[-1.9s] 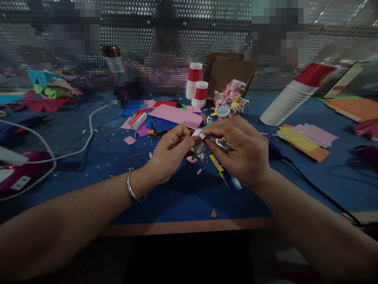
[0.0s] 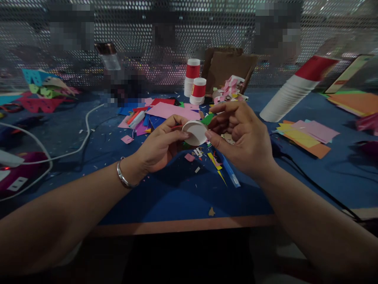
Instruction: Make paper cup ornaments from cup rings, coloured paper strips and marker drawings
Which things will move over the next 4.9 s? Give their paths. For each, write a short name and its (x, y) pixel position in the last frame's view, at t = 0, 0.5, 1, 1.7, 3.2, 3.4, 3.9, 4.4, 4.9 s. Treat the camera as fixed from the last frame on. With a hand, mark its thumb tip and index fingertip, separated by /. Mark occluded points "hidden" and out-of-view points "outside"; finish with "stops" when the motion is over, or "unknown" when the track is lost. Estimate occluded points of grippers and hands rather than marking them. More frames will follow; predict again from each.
white cup ring with green tabs: (194, 133) (196, 137) (190, 139) (191, 139) (190, 141) (191, 142) (189, 141) (187, 142) (189, 144)
left hand: (194, 135)/(186, 129) (199, 117)/(200, 132) (193, 109)/(194, 132) (192, 116)/(198, 136) (193, 122)/(201, 129) (197, 122)/(201, 132) (197, 120)/(200, 131) (197, 121)/(196, 135) (199, 120)/(197, 139)
right hand: (205, 134)/(209, 114) (205, 136)/(205, 126) (198, 142)/(197, 145) (197, 146)/(198, 150) (206, 132)/(212, 136) (206, 134)/(212, 138) (203, 135)/(212, 140) (203, 138)/(207, 142) (197, 141)/(202, 141)

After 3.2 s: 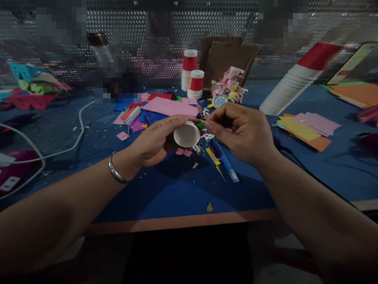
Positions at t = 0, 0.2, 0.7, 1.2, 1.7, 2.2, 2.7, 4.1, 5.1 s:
white cup ring with green tabs: (187, 135) (188, 136) (185, 135) (184, 137) (185, 139) (186, 142) (191, 125) (192, 123) (186, 130)
dark blue glue gun: (276, 142) (276, 142) (276, 142) (276, 142) (276, 142) (276, 142) (276, 142) (276, 142) (264, 130)
left hand: (189, 115)/(198, 123) (193, 115)/(198, 126) (193, 112)/(197, 125) (193, 114)/(193, 129) (195, 112)/(194, 133) (202, 122)/(190, 143) (193, 136)/(187, 121) (193, 125)/(189, 119) (181, 127)/(184, 123)
right hand: (202, 126)/(209, 129) (202, 127)/(209, 131) (200, 129)/(209, 133) (199, 132)/(204, 136) (194, 136)/(199, 135) (193, 139)/(196, 136) (195, 132)/(204, 129) (194, 129)/(202, 128) (256, 137)/(268, 130)

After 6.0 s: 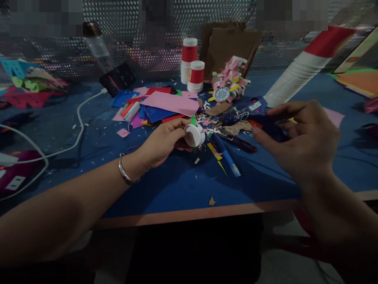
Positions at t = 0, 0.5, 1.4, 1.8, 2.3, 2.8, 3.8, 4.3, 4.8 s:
white cup ring with green tabs: (194, 135) (197, 136) (197, 136) (198, 137) (197, 137) (196, 130) (198, 131) (198, 132) (203, 131)
dark blue glue gun: hidden hidden (252, 114) (252, 113) (253, 112) (261, 108) (258, 110) (258, 111) (261, 109)
left hand: (189, 134)/(193, 128) (191, 136)/(194, 130) (192, 138)/(196, 131) (192, 138)/(197, 133) (192, 138)/(198, 133) (190, 132)/(195, 129) (191, 134)/(193, 134) (191, 135)/(193, 134) (198, 134)/(200, 132)

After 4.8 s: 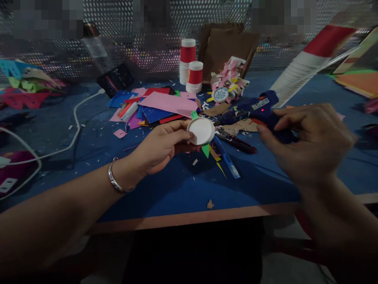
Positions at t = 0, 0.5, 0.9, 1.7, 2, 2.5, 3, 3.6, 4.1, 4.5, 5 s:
white cup ring with green tabs: (201, 131) (187, 121) (178, 114) (169, 108) (170, 109) (171, 108) (165, 104) (169, 107) (172, 143) (171, 146) (171, 146)
dark blue glue gun: (260, 109) (271, 115) (263, 126) stops
small pink paper piece: hidden (178, 150) (178, 150) (178, 150) (176, 153) (177, 152) (180, 153) (182, 143) (194, 126) (189, 128) (188, 125)
left hand: (196, 135)/(197, 132) (180, 127)/(182, 124) (171, 119)/(171, 118) (164, 113)/(163, 115) (166, 113)/(165, 116) (167, 113)/(165, 115) (161, 108)/(159, 111) (160, 111)/(160, 113) (170, 135)/(171, 135) (195, 131)/(186, 134) (187, 124)/(185, 129)
right hand: (261, 127)/(277, 132) (266, 126)/(282, 121) (249, 126)/(256, 124) (183, 155)/(184, 158) (181, 162)/(177, 160) (180, 153)/(179, 154) (183, 150)/(178, 155) (177, 143)/(186, 144) (187, 127)/(196, 125) (189, 133)/(188, 130) (187, 133)/(192, 129)

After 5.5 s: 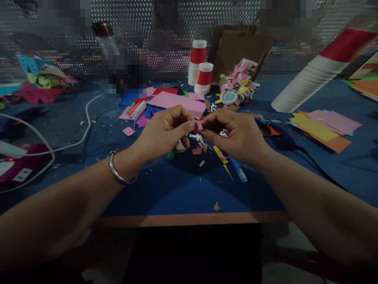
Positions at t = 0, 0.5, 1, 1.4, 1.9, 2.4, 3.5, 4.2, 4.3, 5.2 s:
small pink paper piece: (198, 125) (200, 122) (199, 123) (167, 101) (169, 102) (183, 113) (192, 117) (195, 124) (196, 123) (198, 128)
dark-handled scissors: (246, 149) (246, 149) (246, 149) (246, 149) (246, 149) (241, 144) (225, 137) stops
left hand: (203, 124)/(193, 126) (199, 121)/(192, 125) (208, 125)/(193, 120) (174, 101)/(169, 94) (170, 105)/(171, 99) (186, 118)/(190, 107) (195, 124)/(198, 108) (198, 132)/(204, 115) (199, 133)/(204, 115) (203, 135)/(206, 118)
right hand: (201, 133)/(201, 131) (204, 128)/(203, 130) (207, 127)/(202, 128) (219, 113)/(220, 117) (236, 114)/(236, 115) (238, 143)/(245, 145) (211, 127)/(218, 132) (207, 135)/(201, 131) (207, 135)/(202, 134) (206, 135)/(209, 142)

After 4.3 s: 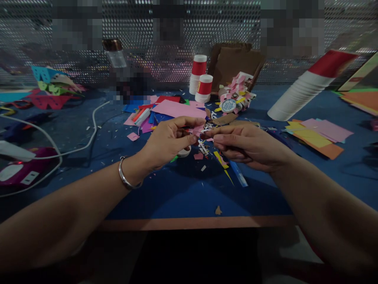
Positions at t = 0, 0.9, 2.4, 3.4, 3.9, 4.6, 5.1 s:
white cup ring with green tabs: (184, 151) (184, 151) hidden (182, 148) (196, 138) (200, 138) (200, 137)
small pink paper piece: (198, 130) (200, 134) (214, 136) (209, 144) (214, 136) stops
left hand: (201, 139)/(206, 123) (206, 141)/(208, 125) (204, 153)/(213, 142) (179, 142)/(177, 143) (191, 132)/(186, 131) stops
right hand: (209, 141)/(205, 140) (209, 141)/(211, 148) (217, 140)/(217, 137) (210, 143)/(213, 144) (210, 133)/(219, 133) (213, 130)/(220, 132) (215, 130)/(222, 132)

